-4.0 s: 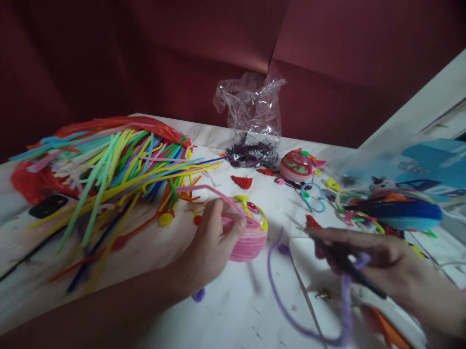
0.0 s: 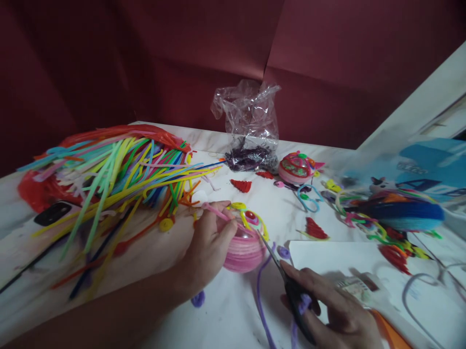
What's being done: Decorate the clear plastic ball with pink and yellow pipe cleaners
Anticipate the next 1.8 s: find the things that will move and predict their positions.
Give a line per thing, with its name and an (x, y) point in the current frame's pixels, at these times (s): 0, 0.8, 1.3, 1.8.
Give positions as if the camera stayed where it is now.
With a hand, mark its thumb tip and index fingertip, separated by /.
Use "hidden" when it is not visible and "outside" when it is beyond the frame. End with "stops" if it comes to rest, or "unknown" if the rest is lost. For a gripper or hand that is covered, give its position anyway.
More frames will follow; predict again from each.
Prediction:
right hand: (301, 297)/(280, 266) (294, 303)/(279, 271) unknown

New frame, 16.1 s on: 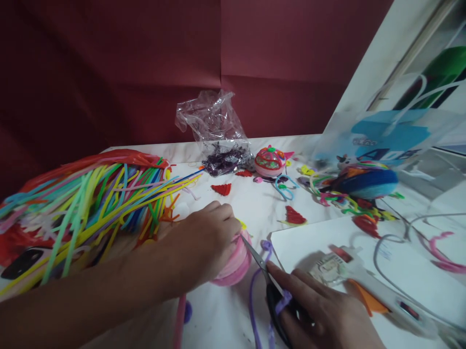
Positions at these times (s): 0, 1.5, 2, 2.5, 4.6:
pink pipe cleaner: (181, 310) (154, 316) (155, 319) (159, 315) hidden
left hand: (229, 238)/(232, 247) (225, 245)/(237, 250) (223, 247)/(241, 244) (226, 241)/(240, 245) (233, 240)/(244, 244)

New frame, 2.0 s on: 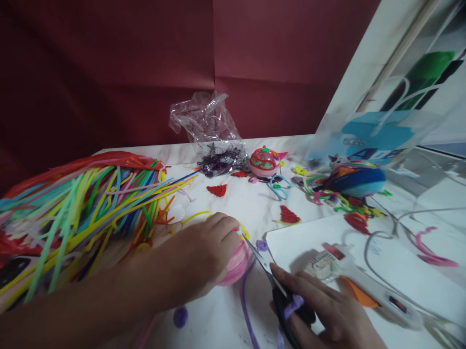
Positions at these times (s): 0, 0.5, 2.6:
left hand: (219, 249)/(237, 245) (222, 243)/(236, 246) (228, 242)/(240, 246)

